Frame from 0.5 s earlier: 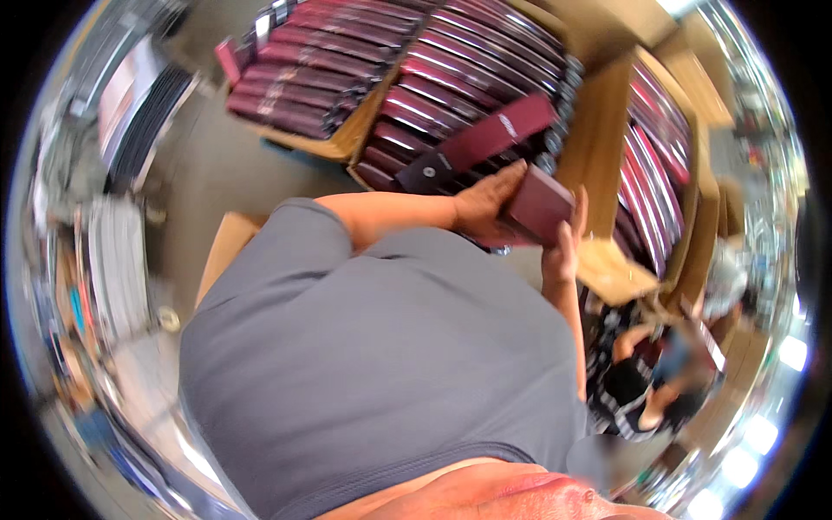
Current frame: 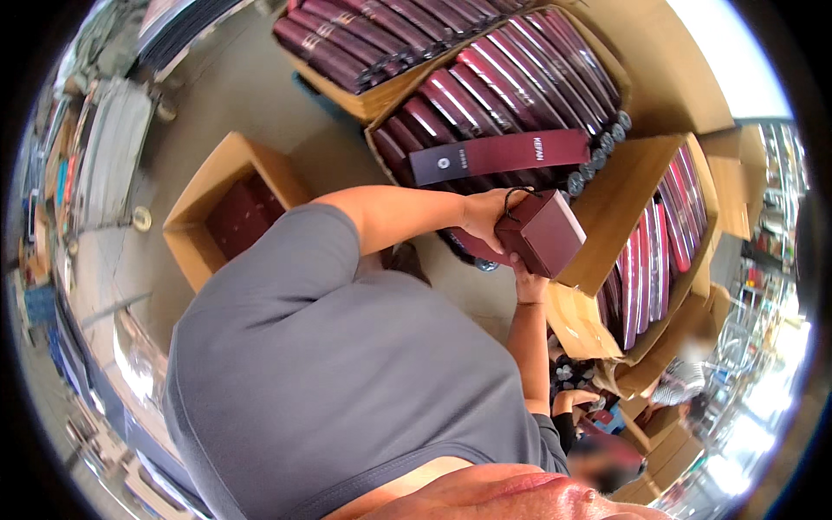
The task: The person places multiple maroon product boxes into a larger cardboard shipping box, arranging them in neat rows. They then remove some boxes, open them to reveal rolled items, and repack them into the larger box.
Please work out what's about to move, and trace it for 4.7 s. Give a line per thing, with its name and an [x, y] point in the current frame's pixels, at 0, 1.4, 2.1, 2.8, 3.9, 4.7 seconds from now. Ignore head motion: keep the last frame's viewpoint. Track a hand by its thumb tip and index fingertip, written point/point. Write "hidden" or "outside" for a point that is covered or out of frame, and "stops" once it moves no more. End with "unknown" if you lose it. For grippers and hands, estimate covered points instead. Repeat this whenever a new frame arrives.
long maroon product box: [526, 234] [494, 140] [479, 123] [462, 68] [256, 247] [274, 215]
long maroon product box: [501, 153] [518, 169] [511, 145] [539, 113] [270, 220] [286, 203]
left hand: [503, 248]/[536, 208] [483, 140]/[486, 124] [505, 98]/[505, 83] [460, 67]/[440, 12] [233, 219]/[241, 218] [266, 210]/[267, 212]
right hand: [515, 254]/[535, 234] [546, 169]/[556, 182] [547, 145]/[552, 141] [585, 96]/[584, 86] [258, 178]/[268, 183] [282, 178]/[291, 164]

